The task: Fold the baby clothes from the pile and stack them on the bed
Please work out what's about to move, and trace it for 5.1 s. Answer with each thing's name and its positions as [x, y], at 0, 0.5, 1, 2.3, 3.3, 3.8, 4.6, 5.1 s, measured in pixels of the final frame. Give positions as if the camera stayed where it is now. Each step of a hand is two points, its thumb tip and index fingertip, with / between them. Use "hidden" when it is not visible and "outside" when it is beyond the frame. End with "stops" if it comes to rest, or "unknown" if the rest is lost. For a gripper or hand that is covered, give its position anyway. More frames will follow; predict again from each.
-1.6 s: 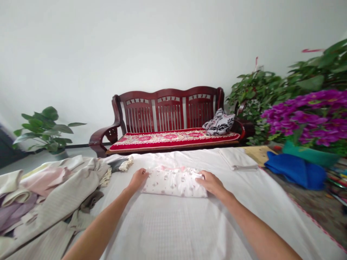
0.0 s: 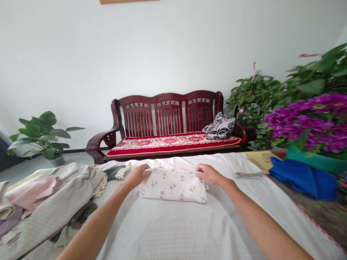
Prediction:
white printed baby shirt with pink trim: [173, 186] [176, 197] [176, 196] [175, 198] [176, 197] [178, 186] [182, 204] [179, 203]
left hand: [148, 172]/[149, 172] [135, 214]/[146, 217] [175, 199]/[175, 184] [146, 188]/[145, 193] [149, 188]/[147, 184] [145, 195]/[143, 195] [177, 205]/[175, 191] [161, 203]/[157, 189]
right hand: [200, 174]/[197, 174] [220, 205]/[215, 210] [179, 193]/[180, 180] [204, 187]/[206, 189] [201, 185]/[201, 179] [214, 189]/[211, 193] [187, 202]/[189, 188] [197, 198]/[200, 186]

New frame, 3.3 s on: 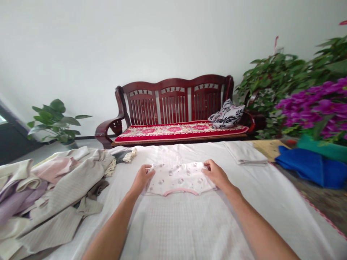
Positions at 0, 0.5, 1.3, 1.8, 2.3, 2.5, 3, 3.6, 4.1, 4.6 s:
white printed baby shirt with pink trim: [179, 179] [181, 169] [184, 186] [181, 184] [184, 186] [186, 186] [179, 187] [180, 188] [179, 188] [188, 189]
left hand: [154, 171]/[152, 167] [150, 176]/[148, 176] [179, 186]/[178, 174] [165, 183]/[161, 172] [162, 183]/[159, 173] [165, 185]/[167, 176] [210, 187]/[214, 181] [215, 192]/[216, 181] [216, 191]/[215, 179] [166, 186]/[169, 177]
right hand: [203, 170]/[203, 165] [216, 173]/[213, 176] [189, 184]/[192, 172] [199, 181]/[202, 171] [213, 175]/[209, 174] [225, 198]/[221, 197] [220, 203]/[217, 196] [217, 203]/[219, 205] [228, 205]/[219, 204] [232, 208]/[219, 201]

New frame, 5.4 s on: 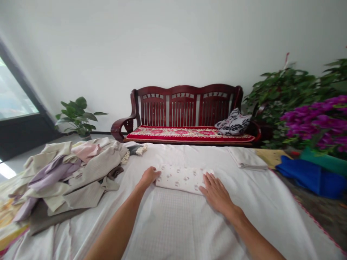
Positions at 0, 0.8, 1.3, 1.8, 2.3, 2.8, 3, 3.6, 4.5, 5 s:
white printed baby shirt with pink trim: [183, 179] [183, 178] [195, 176] [196, 179] [203, 181] [202, 180] [203, 180] [198, 180] [199, 179] [200, 181]
right hand: [200, 186]/[202, 175] [184, 176]/[183, 168] [183, 178]/[182, 170] [199, 184]/[194, 176] [211, 172]/[208, 167] [209, 175]/[208, 166] [211, 176]/[209, 167] [204, 187]/[201, 181] [210, 187]/[207, 191] [211, 180]/[218, 169]

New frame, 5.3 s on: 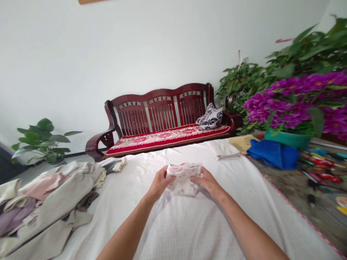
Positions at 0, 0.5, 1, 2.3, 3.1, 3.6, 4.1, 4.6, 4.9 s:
white printed baby shirt with pink trim: [184, 179] [171, 189] [167, 186] [177, 186] [169, 191] [169, 194] hidden [208, 124] [207, 140]
left hand: [177, 177]/[177, 172] [151, 194]/[161, 192] [161, 199]/[166, 195] [169, 177]/[165, 170] [163, 189]/[165, 185] [160, 187]/[157, 185] [160, 185]/[160, 178] [161, 193]/[166, 189] [161, 193]/[166, 189]
right hand: [190, 177]/[191, 168] [199, 184]/[190, 186] [180, 199]/[178, 200] [190, 181]/[191, 174] [186, 187]/[186, 177] [181, 192]/[178, 182] [201, 161]/[198, 157] [226, 136]/[222, 129] [223, 151]/[218, 145]

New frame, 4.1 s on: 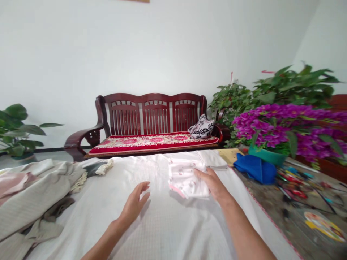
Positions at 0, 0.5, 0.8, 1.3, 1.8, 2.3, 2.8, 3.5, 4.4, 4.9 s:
white printed baby shirt with pink trim: [188, 178] [205, 135] [200, 148] [198, 148] [197, 146] [174, 161] stops
cream baby shirt with purple collar: outside outside outside outside outside outside outside outside [48, 186] [68, 187]
left hand: [148, 193]/[149, 185] [148, 202]/[153, 197] [148, 202]/[153, 197] [148, 202]/[154, 197] [148, 203]/[154, 197] [148, 204]/[155, 195] [128, 195]/[132, 187] outside [100, 192]/[104, 187] [40, 180]/[20, 174]
right hand: [194, 171]/[190, 166] [217, 148]/[213, 140] [212, 161]/[208, 155] [213, 158]/[209, 153] [200, 157]/[199, 151] [188, 162]/[188, 158] [171, 191]/[169, 183] stops

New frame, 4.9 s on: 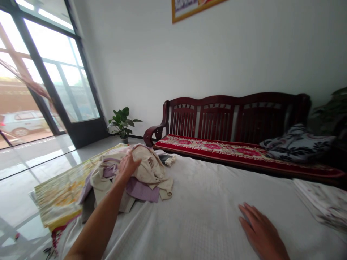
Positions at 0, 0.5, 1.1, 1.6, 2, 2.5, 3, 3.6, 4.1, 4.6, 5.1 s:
cream baby shirt with purple collar: [149, 168] [164, 175] [189, 201] [190, 198] [254, 236] [256, 228] [252, 229] [248, 221] [249, 226] [228, 240] [209, 232]
cream baby garment with purple trim: [103, 177] [126, 178] [129, 182] [124, 182] [124, 179] [128, 180] stops
left hand: [140, 158]/[133, 151] [173, 176]/[180, 171] [168, 198]/[177, 196] [158, 189]/[164, 188] [161, 190]/[167, 189] [230, 246]/[239, 247] [168, 185]/[172, 183] outside/[249, 229] [242, 209]/[248, 211] [230, 188]/[237, 200] [201, 186]/[199, 185]
right hand: [242, 217]/[239, 207] [242, 217]/[238, 208] [236, 217]/[229, 210] [215, 205]/[211, 206] [320, 239]/[313, 230] [297, 227]/[291, 212] [315, 232]/[314, 223] [305, 237]/[285, 216] [284, 235]/[264, 216] unknown

